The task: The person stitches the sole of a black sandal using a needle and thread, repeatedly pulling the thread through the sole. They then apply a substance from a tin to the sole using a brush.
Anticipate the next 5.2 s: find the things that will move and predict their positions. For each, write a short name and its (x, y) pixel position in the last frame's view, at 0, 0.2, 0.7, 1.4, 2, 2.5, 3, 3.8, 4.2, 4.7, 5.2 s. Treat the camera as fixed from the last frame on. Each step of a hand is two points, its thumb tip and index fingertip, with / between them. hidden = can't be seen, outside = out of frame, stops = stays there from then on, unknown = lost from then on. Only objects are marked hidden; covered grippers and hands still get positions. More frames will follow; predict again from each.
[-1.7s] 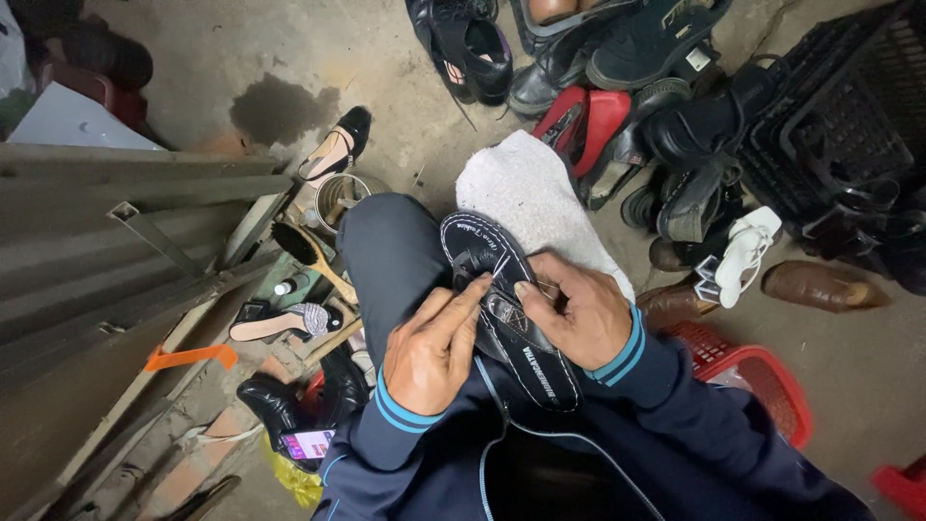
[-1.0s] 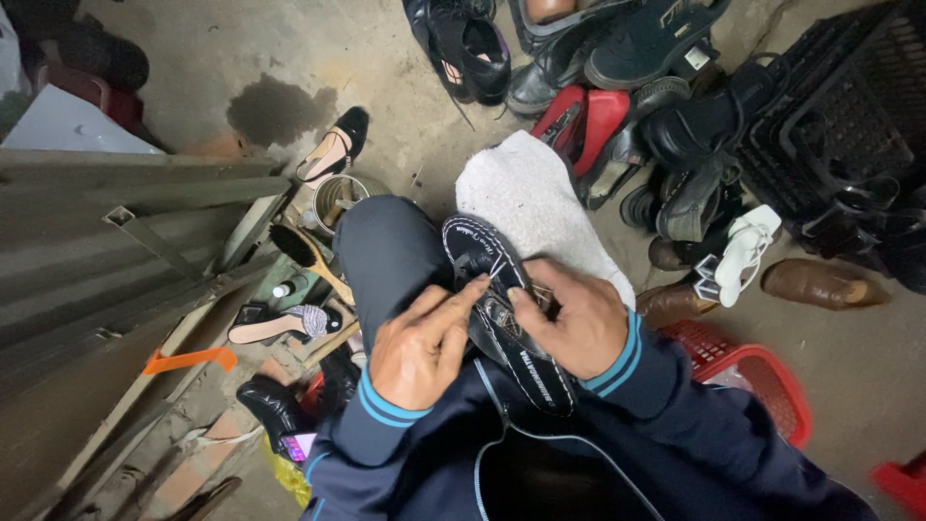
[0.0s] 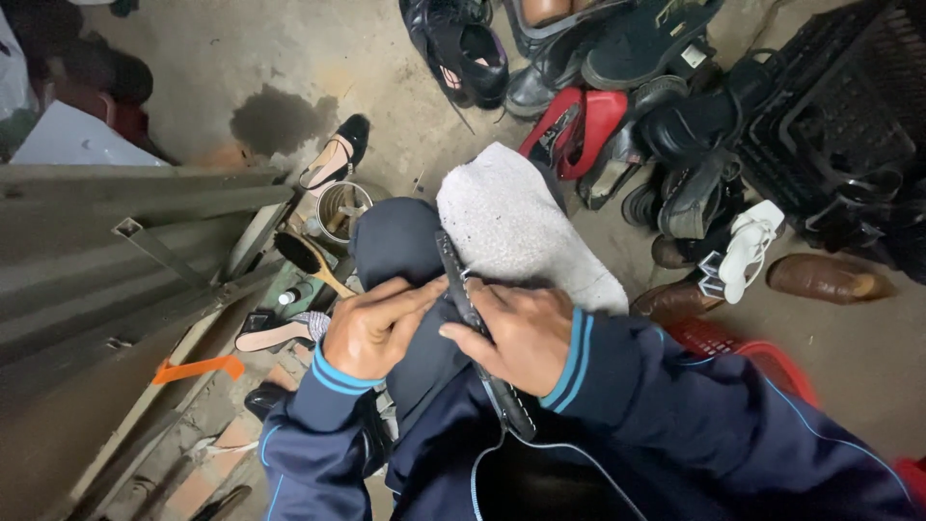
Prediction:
black sandal with white stitching: (480, 333) (477, 339) (479, 335) (478, 336) (480, 334) (481, 334) (486, 333) (500, 325) stops
stitching awl needle: (442, 292) (439, 292) (431, 293) (435, 295) (372, 341) (388, 332) (428, 325) (442, 313) (437, 310) (428, 324) (453, 316)
white thread: (466, 276) (484, 266) (460, 278) (461, 274) (421, 298) (463, 283) (479, 286) (465, 276) (464, 268) (463, 282) (477, 287)
left hand: (422, 300)/(448, 285) (414, 302)/(437, 287) (433, 293)/(440, 284) (442, 295)/(447, 288) (417, 344)/(373, 354) (413, 320)/(406, 342) (449, 311)/(452, 330) (466, 283)/(461, 286) (466, 286)/(465, 284) (457, 295)/(455, 305) (461, 305)/(451, 334)
right hand: (446, 327)/(467, 283) (539, 239)/(543, 231) (493, 312)/(483, 308) (475, 274)/(456, 262) (482, 279)/(467, 257) (551, 333)/(541, 336) (468, 324)/(479, 279) (492, 300)/(499, 277) (491, 303)/(505, 282) (577, 267)/(547, 257) (481, 333)/(498, 291)

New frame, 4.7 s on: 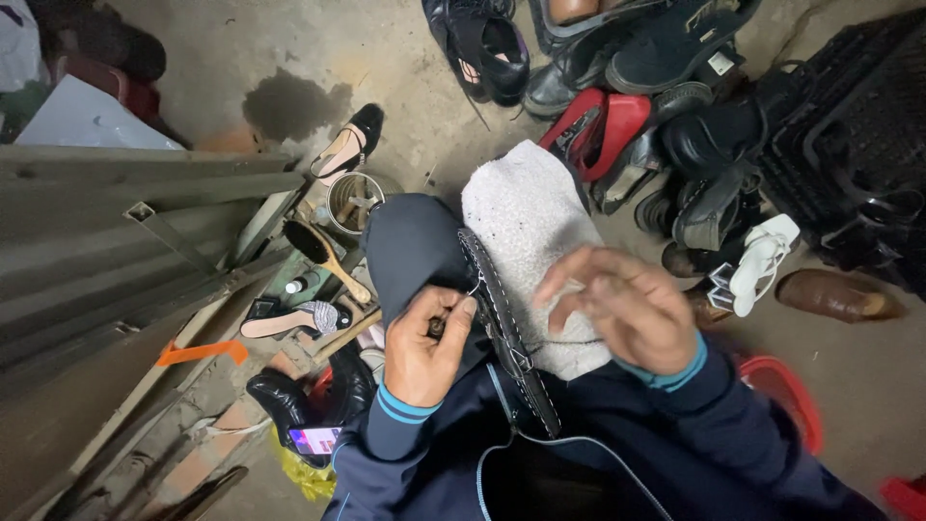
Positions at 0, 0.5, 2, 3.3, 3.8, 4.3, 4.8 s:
black sandal with white stitching: (508, 333) (508, 331) (522, 330) (493, 348) stops
stitching awl needle: (437, 326) (462, 319) (507, 301) hidden (446, 309) stops
white thread: (476, 288) (488, 291) (513, 289) (486, 289) (476, 297) stops
left hand: (468, 299)/(466, 308) (471, 307)/(459, 336) (483, 331)/(509, 302) (432, 326)/(454, 307) (443, 312)/(456, 307) (459, 310)/(459, 298) (464, 317)/(458, 295)
right hand: (595, 281)/(565, 269) (490, 338)/(510, 296) (530, 309)/(533, 300) (578, 243)/(577, 241) (489, 310)/(488, 302) (482, 293)/(468, 279) (484, 288)/(470, 275)

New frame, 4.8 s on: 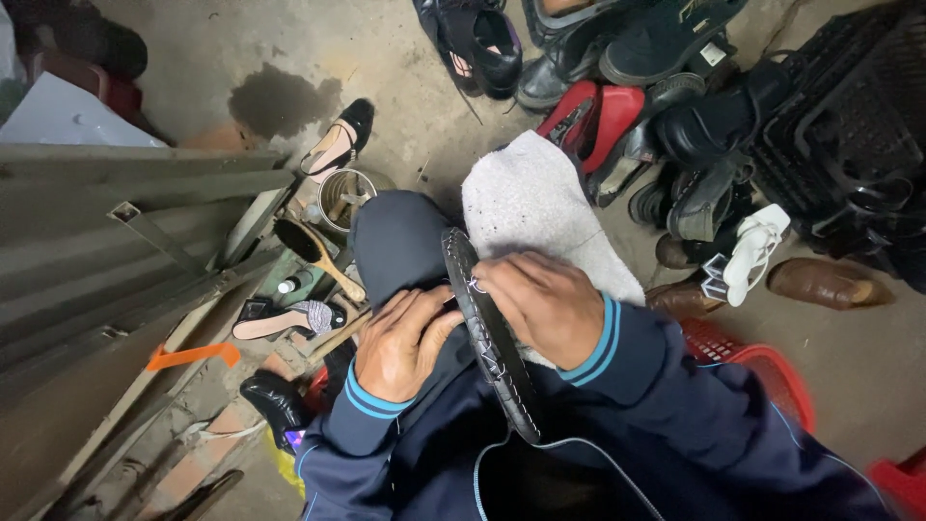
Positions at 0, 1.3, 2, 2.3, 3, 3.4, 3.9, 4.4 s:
black sandal with white stitching: (491, 336) (498, 335) (499, 328) (504, 328) (505, 328) (504, 327) (506, 317) (532, 301)
stitching awl needle: (447, 300) (406, 337) (450, 348) (435, 330) (428, 329) (450, 331) (441, 333) (509, 292)
white thread: (475, 285) (459, 303) (477, 296) (468, 293) (466, 290) (471, 295) (472, 295) (529, 289)
left hand: (463, 313)/(456, 291) (436, 326)/(429, 338) (477, 317)/(465, 354) (457, 298)/(449, 327) (461, 305)/(462, 302) (469, 307)/(456, 337) (460, 319)/(463, 301) (491, 321)/(509, 287)
right hand: (483, 283)/(467, 269) (601, 389)/(620, 400) (486, 330)/(487, 283) (495, 328)/(493, 276) (637, 230)/(624, 268) (496, 351)/(508, 298) (505, 359)/(504, 301) (544, 317)/(548, 269)

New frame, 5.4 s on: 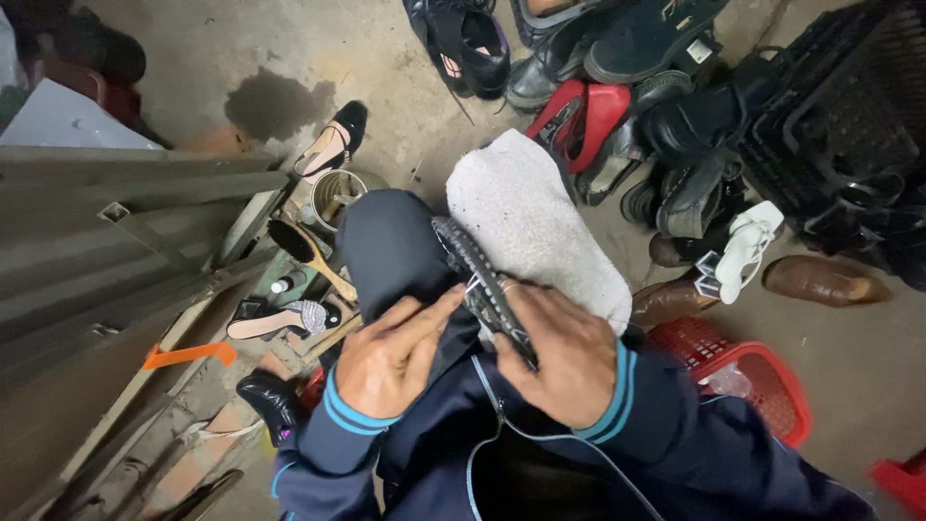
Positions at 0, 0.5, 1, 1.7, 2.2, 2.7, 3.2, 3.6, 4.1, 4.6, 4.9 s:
black sandal with white stitching: (488, 292) (468, 295) (464, 321) (463, 323) (467, 322) (469, 321) (467, 321) (468, 318) (478, 312) stops
stitching awl needle: hidden hidden hidden (426, 296) (433, 293) (369, 338) (379, 337) (418, 310) (418, 310) (431, 314) (445, 314)
white thread: (473, 281) (462, 283) (453, 284) (445, 292) (457, 286) (415, 297) (434, 289) (462, 282) (455, 279) (464, 281) (471, 290)
left hand: (431, 325)/(457, 290) (418, 320)/(452, 284) (410, 299)/(433, 286) (423, 296)/(434, 296) (431, 293)/(436, 293) (412, 335)/(370, 345) (406, 324)/(400, 344) (441, 290)/(442, 274) (442, 291)/(445, 293) (453, 293)/(451, 313) (459, 302)/(454, 316)
right hand: (498, 338)/(497, 286) (476, 345)/(481, 287) (464, 318)/(478, 303) (481, 331)/(470, 335) (471, 292)/(448, 268) (476, 289)/(460, 258) (524, 384)/(520, 381) (454, 337)/(468, 268) (469, 319)/(486, 297) (479, 296)/(479, 254) (471, 307)/(473, 288)

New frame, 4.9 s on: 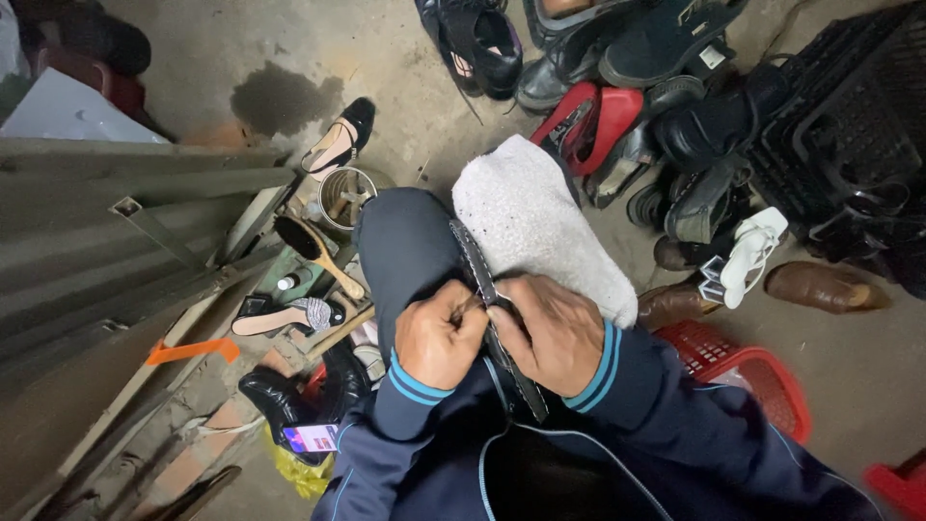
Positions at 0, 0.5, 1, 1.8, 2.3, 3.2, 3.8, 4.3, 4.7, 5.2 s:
black sandal with white stitching: (496, 318) (503, 329) (529, 343) (525, 410) (520, 399) (516, 348) (529, 291) (535, 256) (528, 266) (527, 265)
stitching awl needle: (459, 316) (469, 319) (454, 371) (432, 430) (445, 407) (482, 355) (488, 302) (521, 259) (519, 272) (515, 273)
white thread: (485, 292) (495, 291) (527, 294) stops
left hand: (472, 304)/(467, 318) (485, 311)/(484, 323) (468, 359)/(470, 357) (448, 411)/(456, 415) (470, 386)/(460, 398) (485, 360)/(481, 351) (472, 323)/(486, 308) (505, 285)/(521, 248) (500, 300)/(518, 260) (493, 304)/(514, 264)
right hand: (488, 310)/(489, 291) (498, 346)/(510, 295) (549, 359)/(555, 307) (562, 414)/(541, 365) (562, 407)/(563, 353) (545, 345)/(532, 298) (561, 302)/(557, 264) (545, 276)/(549, 247) (541, 284)/(544, 257) (542, 292)/(534, 249)

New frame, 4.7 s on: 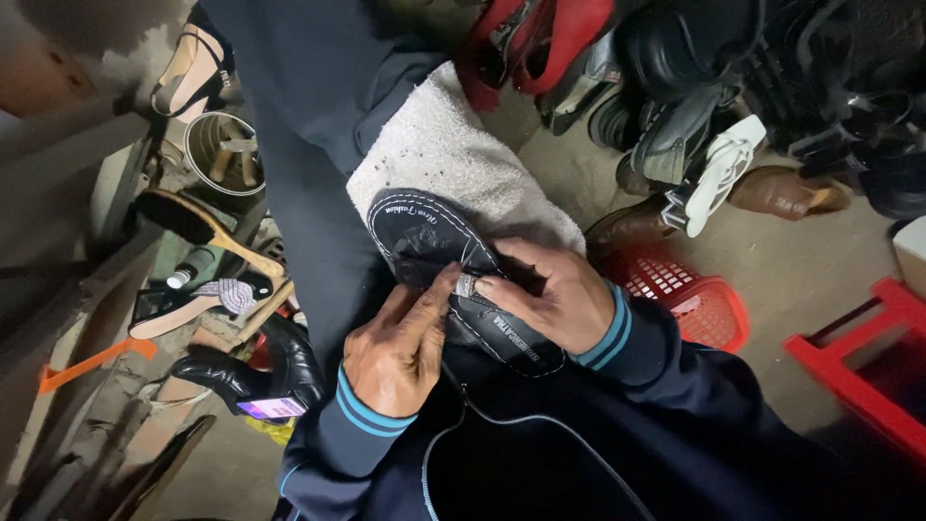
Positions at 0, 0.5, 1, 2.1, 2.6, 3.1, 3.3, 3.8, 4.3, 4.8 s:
black sandal with white stitching: (463, 282) (463, 286) (406, 259) (386, 267) (390, 295) (391, 300) (391, 295) (390, 287) (400, 279) (405, 274)
stitching awl needle: (454, 281) (449, 285) (381, 279) hidden hidden (339, 278) (339, 275) (339, 271) (300, 314) (304, 300)
white thread: (468, 288) (468, 288) (468, 288) hidden (401, 229) (364, 261) (362, 255) (366, 249) (339, 258) (354, 265)
left hand: (434, 316)/(451, 269) (426, 324)/(445, 275) (360, 316)/(384, 285) (336, 296)/(375, 274) (323, 298)/(331, 277) (331, 281)/(342, 267) (334, 281)/(342, 267) (352, 280)/(340, 265) (331, 305)/(306, 310) (324, 280)/(322, 285)
right hand: (482, 290)/(484, 247) (482, 312)/(469, 253) (413, 302)/(414, 242) (379, 318)/(400, 261) (516, 168)/(526, 118) (381, 295)/(380, 292) (372, 265)/(369, 269) (382, 262)/(350, 238) (410, 267)/(401, 260) (497, 365)/(515, 378)

